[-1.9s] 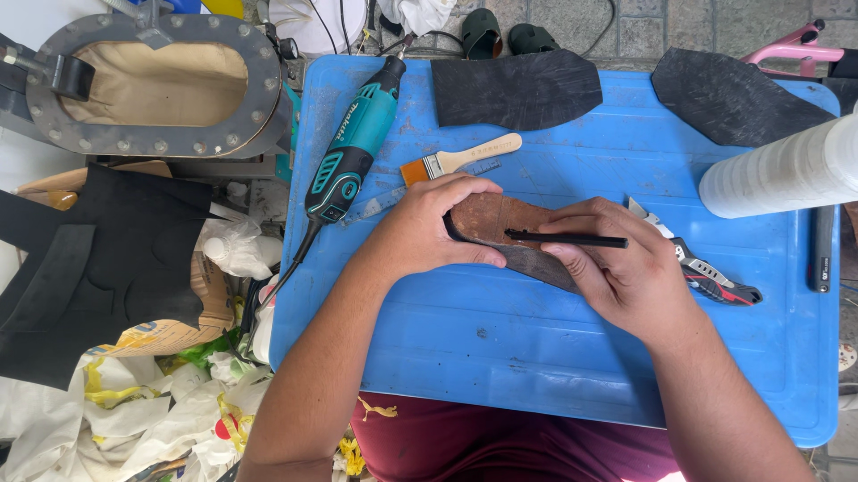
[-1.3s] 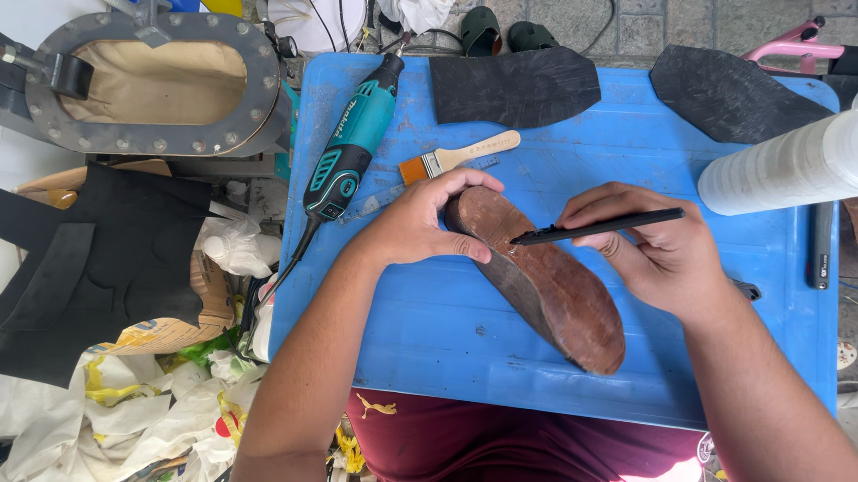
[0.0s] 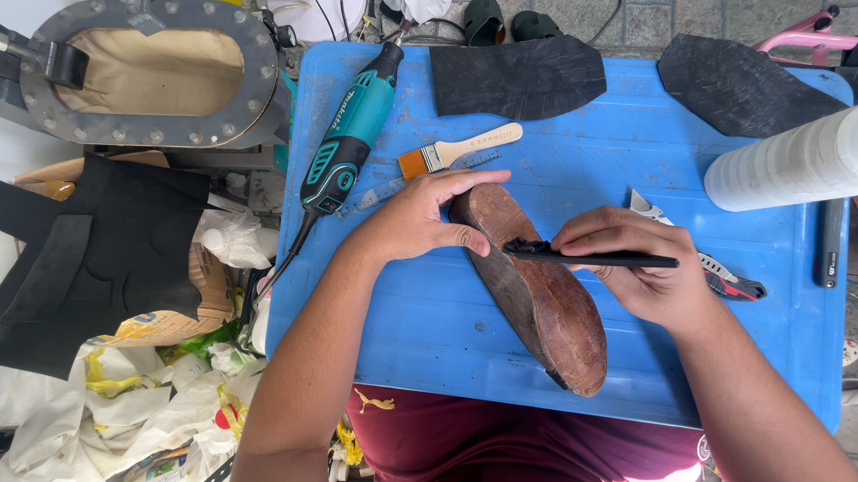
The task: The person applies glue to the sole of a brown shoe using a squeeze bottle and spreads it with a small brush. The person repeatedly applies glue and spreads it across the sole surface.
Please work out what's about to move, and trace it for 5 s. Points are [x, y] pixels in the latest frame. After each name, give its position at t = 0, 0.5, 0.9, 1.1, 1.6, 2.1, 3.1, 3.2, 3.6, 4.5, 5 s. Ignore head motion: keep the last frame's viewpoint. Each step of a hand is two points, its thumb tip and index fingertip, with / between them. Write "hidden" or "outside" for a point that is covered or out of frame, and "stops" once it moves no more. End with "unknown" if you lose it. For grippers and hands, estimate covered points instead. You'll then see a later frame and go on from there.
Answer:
brown shoe: [531, 287] [531, 287] [532, 286] [532, 286] [531, 288] [531, 288] [547, 276] [551, 276] [557, 276] [548, 283] [564, 254]
small black brush: [591, 257] [592, 253] [605, 245] [607, 276] [602, 249] [614, 247] [792, 299] [779, 297] [784, 289] [728, 239] [784, 243]
white squeeze glue bottle: [794, 163] [794, 163] [794, 163] [794, 163] [794, 163] [794, 163] [794, 163] [794, 163] [794, 163] [787, 164] [745, 186]
left hand: [489, 259]/[509, 177] [490, 261]/[510, 178] [491, 259]/[511, 177] [489, 259]/[511, 177] [490, 261]/[511, 177] [490, 262]/[511, 178] [497, 252]/[517, 158] [502, 267]/[517, 151] [532, 270]/[512, 131] [505, 165]/[510, 129] [487, 126]/[527, 110]
right hand: [572, 265]/[568, 251] [577, 258]/[569, 250] [588, 257]/[583, 243] [595, 282]/[589, 271] [584, 249]/[576, 239] [592, 256]/[586, 246] [821, 294]/[818, 300] [803, 291]/[802, 294] outside/[751, 219] outside/[804, 156] [723, 227]/[735, 182]

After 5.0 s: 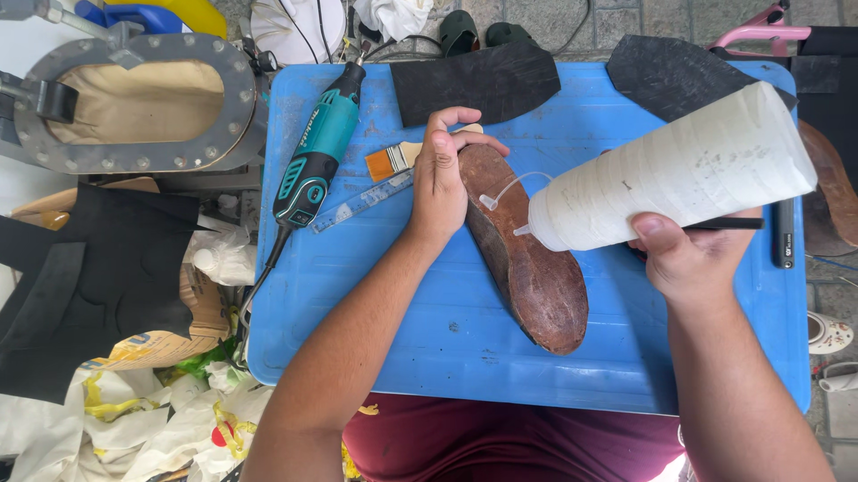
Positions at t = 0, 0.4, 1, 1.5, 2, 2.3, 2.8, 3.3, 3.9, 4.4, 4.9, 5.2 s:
brown shoe: [520, 250] [520, 250] [516, 251] [517, 251] [516, 250] [516, 249] [515, 250] [514, 248] [515, 246] [494, 264] stops
small black brush: [704, 225] [704, 226] [700, 224] [697, 226] [713, 236] [718, 252] [723, 283] [729, 315] [785, 325] [681, 223] [670, 222] [640, 231]
white squeeze glue bottle: [670, 174] [666, 175] [657, 178] [654, 179] [669, 188] [674, 206] [675, 240] [679, 273] [734, 282] [752, 142] [735, 127] [735, 127]
right hand: [646, 213]/[661, 171] [640, 211]/[657, 185] [633, 217]/[654, 160] [628, 217]/[647, 167] [645, 231]/[667, 174] [650, 243]/[673, 189] [652, 279]/[679, 212] [656, 311]/[679, 237] [722, 316]/[740, 245] [766, 151]/[686, 140] [781, 171]/[669, 162] [702, 213]/[637, 219]

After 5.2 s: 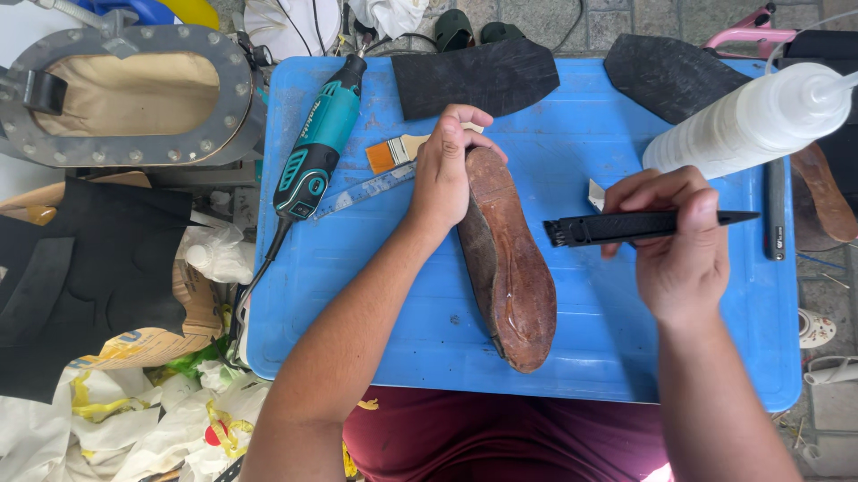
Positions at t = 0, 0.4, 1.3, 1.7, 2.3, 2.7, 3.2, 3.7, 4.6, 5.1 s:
brown shoe: [505, 258] [510, 255] [509, 254] [509, 254] [509, 255] [511, 252] [512, 252] [511, 252] [511, 251] [521, 232]
small black brush: [648, 225] [600, 237] [581, 247] [576, 252] [588, 245] [591, 266] [590, 282] [582, 281] [612, 284] [621, 270]
left hand: [444, 120]/[487, 121] [452, 119]/[488, 117] [452, 118]/[483, 110] [452, 116]/[482, 108] [454, 118]/[481, 107] [454, 117]/[479, 104] [451, 117]/[476, 106] [451, 117]/[476, 107] [487, 244]/[452, 207] [502, 218]/[482, 186]
right hand: [711, 207]/[645, 213] [577, 244]/[580, 224] [562, 256]/[563, 239] [559, 259]/[561, 243] [573, 252]/[575, 240] [571, 273]/[573, 259] [573, 291]/[576, 275] [564, 286]/[568, 269] [588, 285]/[596, 272] [602, 274]/[605, 262]

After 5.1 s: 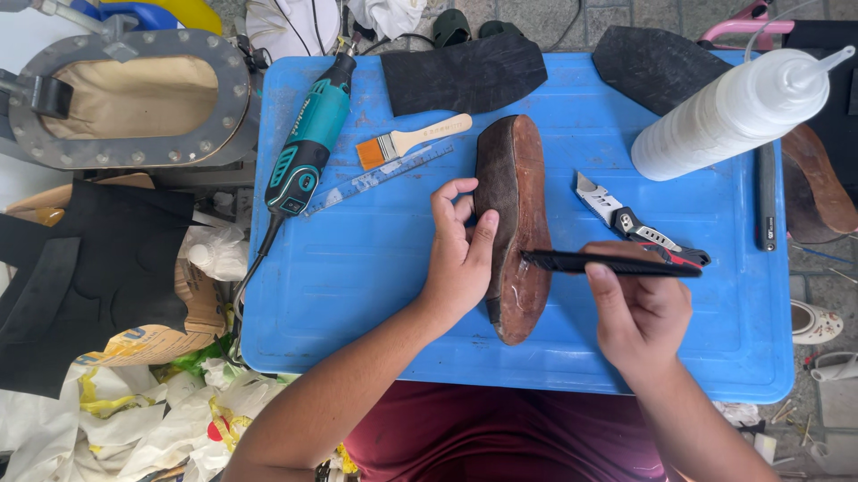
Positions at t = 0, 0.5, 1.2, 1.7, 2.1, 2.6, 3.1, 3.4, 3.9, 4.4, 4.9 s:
small black brush: [611, 264] [580, 285] [580, 311] [574, 286] [570, 312] [597, 297] [563, 339] [571, 303] [580, 290] [579, 276] [576, 295]
right hand: [593, 268]/[596, 256] [563, 278]/[570, 265] [564, 305]/[570, 292] [555, 285]/[563, 270] [550, 305]/[560, 291] [585, 299]/[586, 286] [541, 325]/[551, 310] [553, 304]/[558, 291] [559, 287]/[558, 284] [563, 274]/[562, 267] [558, 292]/[568, 278]

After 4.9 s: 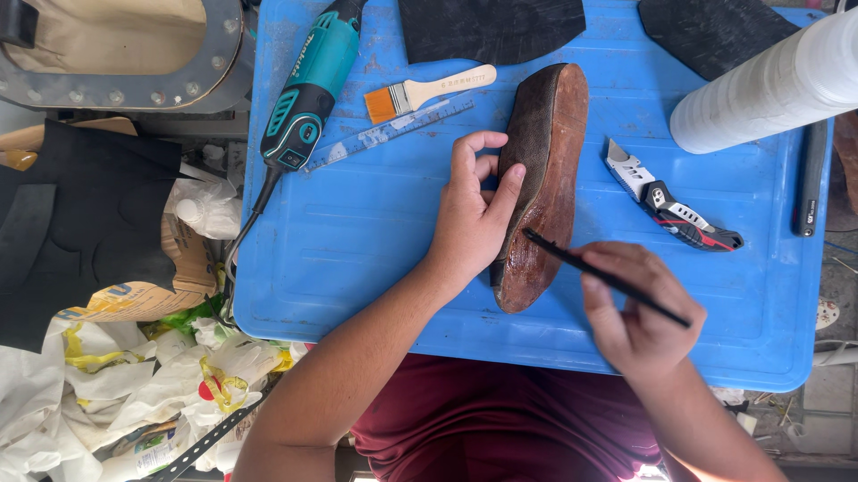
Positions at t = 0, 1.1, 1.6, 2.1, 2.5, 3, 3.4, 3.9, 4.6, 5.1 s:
small black brush: [607, 278] [604, 293] [597, 311] [606, 293] [622, 255] [631, 229] [644, 260] [654, 242] [606, 300] [732, 290]
left hand: [520, 168]/[499, 138] [519, 170]/[498, 139] [519, 170]/[498, 138] [518, 167]/[496, 137] [519, 168]/[500, 138] [520, 167]/[500, 137] [518, 169]/[499, 140] [518, 169]/[499, 140] [519, 167]/[499, 138] [505, 202]/[503, 181]
right hand: [587, 274]/[600, 259] [586, 278]/[583, 278] [578, 297]/[577, 299] [593, 291]/[596, 277] [608, 262]/[609, 250] [615, 236]/[617, 219] [614, 257]/[614, 243] [626, 244]/[622, 237] [582, 305]/[580, 282] [715, 295]/[736, 273]

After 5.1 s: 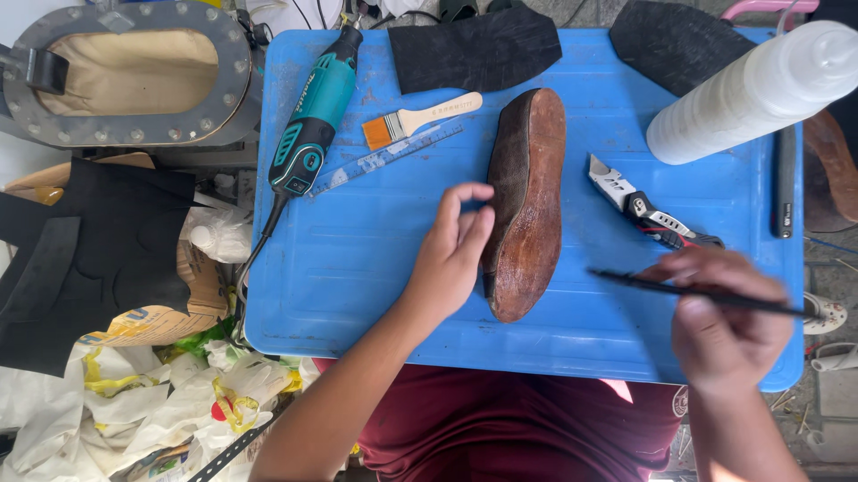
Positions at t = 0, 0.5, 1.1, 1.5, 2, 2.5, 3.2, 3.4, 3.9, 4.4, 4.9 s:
brown shoe: [524, 204] [498, 195] [498, 202] [492, 185] [477, 197] [473, 203] [473, 206] [469, 208] [470, 197] [503, 183] [510, 188]
small black brush: [700, 293] [695, 225] [667, 227] [619, 243] [618, 238] [616, 231] [606, 239] [600, 245] [615, 247] [657, 257] [670, 239]
white squeeze glue bottle: [753, 94] [753, 94] [676, 150] [595, 175] [592, 168] [588, 159] [584, 164] [577, 170] [584, 182] [625, 191] [748, 140]
left hand: [490, 221]/[487, 202] [441, 203]/[456, 200] [437, 188]/[445, 177] stops
right hand: [686, 299]/[701, 277] [791, 172]/[710, 174] [688, 197]/[647, 159] [556, 228]/[598, 164] [548, 214]/[589, 149] [540, 212]/[587, 147] [530, 215]/[571, 159] [526, 226]/[572, 159] [545, 236]/[587, 178] [593, 237]/[642, 173] [776, 165]/[671, 150]

